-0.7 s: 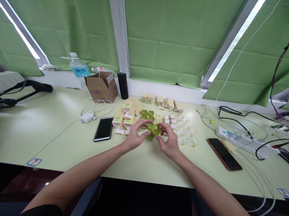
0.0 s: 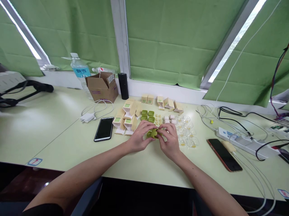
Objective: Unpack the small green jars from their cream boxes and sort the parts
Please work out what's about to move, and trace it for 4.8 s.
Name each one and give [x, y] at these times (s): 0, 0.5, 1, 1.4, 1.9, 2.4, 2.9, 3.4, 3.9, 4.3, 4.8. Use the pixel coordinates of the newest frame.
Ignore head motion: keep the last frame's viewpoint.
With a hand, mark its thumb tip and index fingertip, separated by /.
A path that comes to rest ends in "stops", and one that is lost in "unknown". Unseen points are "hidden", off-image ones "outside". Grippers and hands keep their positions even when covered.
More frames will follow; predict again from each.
green square jar lid: [154, 133] [145, 122] [143, 131] [142, 133] [142, 134] [142, 134] [142, 133] [142, 133] [142, 133] [142, 133] hidden
cream box with green label: [150, 100] [150, 100] [150, 100] [150, 100] [150, 100] [150, 100] [150, 100] [150, 100] [153, 98] [155, 97] [157, 134]
left hand: [155, 138]/[158, 129] [146, 126]/[148, 118] [141, 134]/[144, 129] [139, 135]/[142, 130] [139, 136]/[141, 131] [139, 136]/[141, 131] [140, 127]/[140, 122] [146, 99]/[149, 91] [151, 104]/[153, 98] [150, 100]/[154, 95] [144, 134]/[153, 129]
right hand: [158, 133]/[154, 133] [161, 128]/[160, 130] [161, 126]/[159, 128] [163, 128]/[162, 130] [154, 139]/[156, 137] [156, 136]/[156, 134] [145, 158]/[151, 158] [146, 158]/[149, 158] [145, 159]/[149, 159] [145, 156]/[148, 154] [157, 138]/[162, 120]

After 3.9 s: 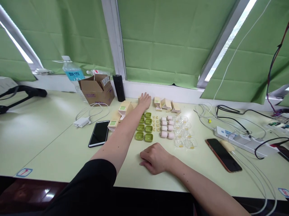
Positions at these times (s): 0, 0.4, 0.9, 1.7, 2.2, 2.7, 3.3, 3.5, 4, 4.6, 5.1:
cream box with green label: [149, 100] [151, 99] [152, 138] [146, 139] [150, 136] [148, 133] stops
left hand: [148, 106]/[150, 99] [146, 102]/[151, 96] [140, 137]/[149, 132] [145, 139]/[147, 129] [140, 130]/[147, 127] [148, 141]/[147, 124] [145, 140]/[146, 130] [144, 139]/[145, 129] [141, 140]/[148, 135] [140, 139]/[150, 127] [139, 138]/[148, 126]
right hand: [143, 164]/[147, 162] [142, 160]/[145, 158] [153, 142]/[158, 122] [148, 151]/[150, 126] [153, 146]/[155, 127] [150, 143]/[154, 124] [154, 139]/[156, 125] [161, 134]/[160, 124] [166, 131]/[161, 130] [162, 135]/[153, 136] [156, 138]/[158, 142]

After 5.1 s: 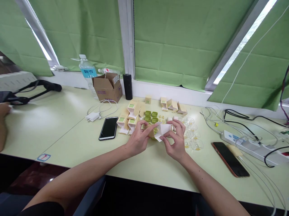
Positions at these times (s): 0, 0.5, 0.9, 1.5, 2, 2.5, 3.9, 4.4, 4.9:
cream box with green label: [155, 132] [154, 132] [154, 132] [144, 119] [146, 118] [149, 118] [160, 128] [165, 125] [165, 124]
green square jar lid: hidden hidden hidden [172, 127] [155, 145] stops
clear plastic jar body: hidden hidden hidden [167, 132] [154, 150] stops
small cream hanging loop: hidden hidden hidden [174, 124] hidden hidden [155, 145] stops
left hand: [146, 135]/[156, 124] [147, 135]/[159, 127] [148, 135]/[161, 130] [146, 126]/[144, 112] [143, 120]/[145, 113] [143, 120]/[145, 115] [149, 137]/[149, 125] [148, 135]/[155, 131] [147, 133]/[157, 130]
right hand: [163, 136]/[165, 140] [159, 136]/[159, 133] [162, 132]/[162, 135] [174, 123]/[175, 126] [156, 143]/[153, 145] [157, 142]/[154, 138] [161, 132]/[165, 126] [169, 126]/[165, 125] [171, 124]/[166, 126]

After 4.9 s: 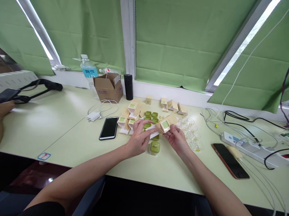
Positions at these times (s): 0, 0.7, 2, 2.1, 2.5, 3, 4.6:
cream box with green label: [165, 125] [166, 126] [175, 124] [174, 124] [171, 126] [162, 103] [158, 103]
left hand: [147, 134]/[157, 131] [149, 137]/[160, 128] [153, 131]/[155, 130] [153, 131]/[155, 130] [157, 132]/[157, 131] [157, 106]/[157, 111] [163, 103]/[161, 102]
right hand: [172, 124]/[166, 127] [170, 125]/[167, 124] [177, 123]/[179, 120] [176, 123]/[179, 120] [172, 125]/[175, 122] [176, 124]/[177, 120] [171, 127]/[170, 125]

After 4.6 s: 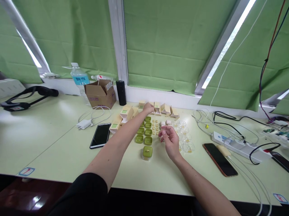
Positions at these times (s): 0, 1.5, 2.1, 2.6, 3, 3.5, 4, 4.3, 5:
green square jar lid: [148, 151] [149, 145] [138, 130] [141, 132] [142, 132] [147, 133] [145, 136] stops
clear plastic jar body: [147, 157] [147, 153] [146, 153] [178, 156] stops
pale pink roller insert: hidden hidden [138, 135] [141, 136] [142, 136] [145, 137] [148, 138] stops
small cream hanging loop: [148, 151] [152, 140] [139, 125] [142, 127] [143, 127] hidden hidden hidden hidden
left hand: [156, 107]/[154, 106] [148, 153]/[150, 141] [140, 134]/[137, 127] [143, 137]/[140, 130] [145, 137]/[141, 131] [153, 136]/[145, 136] [146, 137]/[147, 131] [146, 139]/[150, 133] [148, 139]/[150, 134]
right hand: [163, 130]/[162, 129] [150, 141]/[152, 142] [155, 162]/[152, 163] [186, 160]/[182, 163] [190, 149]/[187, 147] [151, 138]/[145, 134] [150, 142]/[147, 135] stops

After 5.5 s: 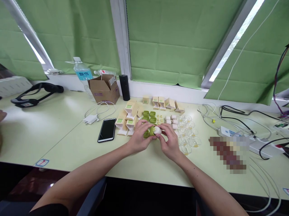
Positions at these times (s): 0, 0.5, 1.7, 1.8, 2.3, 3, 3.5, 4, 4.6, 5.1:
green square jar lid: [152, 130] [152, 130] [147, 126] [147, 126] [149, 127] [154, 127] [153, 128] [152, 128] [153, 127] [152, 131]
pale pink roller insert: [157, 130] [157, 130] [174, 139] [174, 140] [175, 141] [175, 141] [175, 141] [175, 141] [175, 141] hidden
left hand: [157, 136]/[156, 127] [157, 136]/[155, 127] [151, 130]/[149, 123] [151, 130]/[149, 123] [152, 131]/[151, 123] [151, 129]/[150, 126] [149, 128]/[149, 128] [149, 129]/[149, 130] [153, 132]/[152, 123] [153, 136]/[153, 127]
right hand: [158, 134]/[156, 128] [158, 133]/[156, 127] [176, 142]/[174, 137] [176, 142]/[174, 137] [173, 133]/[169, 124] [153, 132]/[151, 122] [151, 134]/[151, 123] [151, 134]/[150, 123] [155, 133]/[153, 124] [156, 130]/[153, 131]

